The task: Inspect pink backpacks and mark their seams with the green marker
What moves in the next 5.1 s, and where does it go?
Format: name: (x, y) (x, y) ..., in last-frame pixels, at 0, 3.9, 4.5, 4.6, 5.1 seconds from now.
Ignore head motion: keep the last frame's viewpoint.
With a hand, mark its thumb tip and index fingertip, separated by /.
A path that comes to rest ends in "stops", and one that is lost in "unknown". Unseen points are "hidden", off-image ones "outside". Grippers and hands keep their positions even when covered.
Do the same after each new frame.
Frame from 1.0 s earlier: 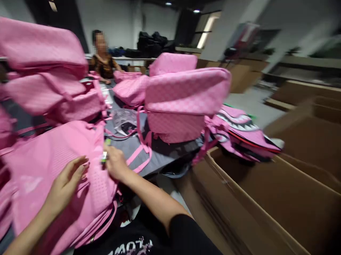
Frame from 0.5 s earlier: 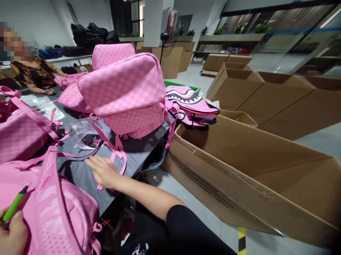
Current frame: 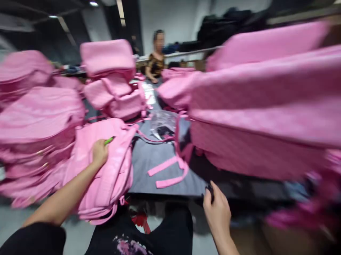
green marker: (108, 141) hidden hidden hidden (100, 151)
red and black hang tags with strings: hidden hidden outside hidden (209, 253)
left hand: (110, 144)/(107, 141) outside unknown

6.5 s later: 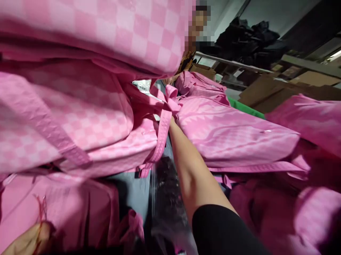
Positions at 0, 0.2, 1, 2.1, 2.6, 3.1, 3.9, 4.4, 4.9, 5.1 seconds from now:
pink backpack with padded mesh back: (64, 216) (64, 216) (64, 216) (64, 216) (64, 216) (59, 226) outside outside outside outside

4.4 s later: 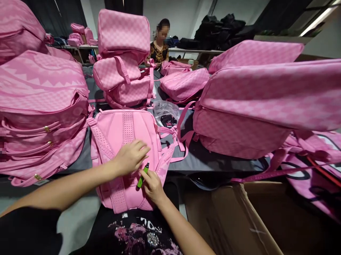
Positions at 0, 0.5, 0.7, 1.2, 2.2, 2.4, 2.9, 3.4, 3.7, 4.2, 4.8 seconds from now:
pink backpack with padded mesh back: (128, 159) (121, 156) (118, 157) (121, 159) (124, 165) (120, 166) (120, 168) (119, 160) (117, 159) stops
green marker: (142, 177) (140, 183) (155, 174) (152, 152) (135, 128) (154, 135) (149, 155) (159, 146) (158, 149) (154, 145) (159, 141)
left hand: (145, 155)/(147, 150) (147, 148)/(144, 141) (146, 149)/(139, 142) (143, 149)/(140, 146) (118, 111)/(114, 118) (114, 114)/(111, 118) (144, 141)/(139, 137) (141, 146)/(137, 144) (142, 149)/(137, 146) (141, 146)/(137, 147) (142, 146)/(138, 147)
right hand: (145, 180)/(138, 171) (141, 183)/(141, 175) (145, 173)/(150, 163) (150, 149)/(145, 148) (126, 118)/(127, 115) (144, 134)/(145, 126) (144, 151)/(146, 144) (152, 141)/(150, 145) (150, 143)/(149, 146) (144, 141)/(145, 145) (147, 139)/(147, 144)

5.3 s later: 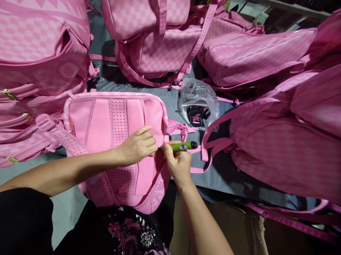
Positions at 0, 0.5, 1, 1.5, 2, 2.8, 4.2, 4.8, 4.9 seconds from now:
pink backpack with padded mesh back: (120, 149) (123, 159) (121, 155) (124, 151) (122, 149) (116, 170) (149, 190) (154, 188) (153, 188)
green marker: (180, 147) (177, 144) (174, 142) (174, 143) (175, 140) (202, 182) (165, 198) (191, 185) (194, 182)
left hand: (160, 153)/(152, 149) (161, 152)/(154, 147) (160, 152)/(153, 145) (160, 152)/(154, 144) (162, 153)/(153, 143) (160, 169)/(145, 160) (161, 150)/(185, 130) (161, 152)/(186, 131) (162, 152)/(183, 131)
right hand: (165, 143)/(164, 148) (162, 142)/(163, 147) (162, 140)/(161, 146) (163, 141)/(162, 145) (163, 139)/(162, 144) (182, 169)/(182, 162) (158, 184)/(155, 179) (178, 178)/(188, 164) (177, 173)/(181, 163)

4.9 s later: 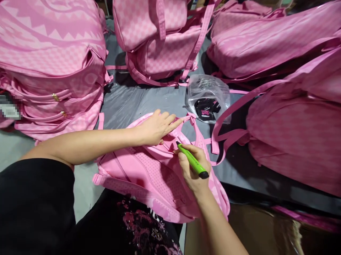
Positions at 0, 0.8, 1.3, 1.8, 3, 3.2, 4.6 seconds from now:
pink backpack with padded mesh back: (157, 170) (153, 166) (153, 163) (151, 166) (148, 166) (150, 168) (149, 175)
green marker: (192, 161) (183, 148) (177, 150) (172, 149) (175, 152) (169, 150) (147, 154)
left hand: (165, 140)/(183, 119) (170, 137)/(187, 119) (163, 136)/(180, 117) (165, 134)/(179, 118) (165, 133)/(178, 118) (156, 136)/(178, 117) (128, 137)/(149, 116)
right hand: (177, 153)/(180, 145) (177, 143)/(173, 144) (172, 151)/(166, 147) (170, 150)/(160, 147) (168, 150)/(163, 145) (165, 150)/(159, 144) (143, 155)/(139, 146)

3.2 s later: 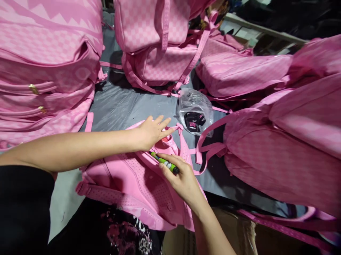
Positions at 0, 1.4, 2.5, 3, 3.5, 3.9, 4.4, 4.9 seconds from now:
pink backpack with padded mesh back: (143, 178) (141, 187) (135, 181) (134, 179) (135, 178) (134, 178) (135, 174) (135, 177)
green marker: (165, 163) (143, 165) (135, 159) (134, 157) (135, 157) (134, 157) (136, 156) (200, 135)
left hand: (151, 145)/(174, 128) (121, 144)/(147, 124) (124, 143)/(147, 124) (126, 143)/(147, 123) (127, 143)/(147, 123) (125, 143)/(147, 124) (126, 140)/(146, 123) (125, 138)/(146, 124)
right hand: (161, 162)/(155, 155) (139, 167)/(135, 156) (133, 159)/(129, 150) (133, 159)/(129, 150) (132, 158)/(129, 150) (132, 158)/(129, 150) (135, 158)/(131, 150) (198, 132)/(199, 132)

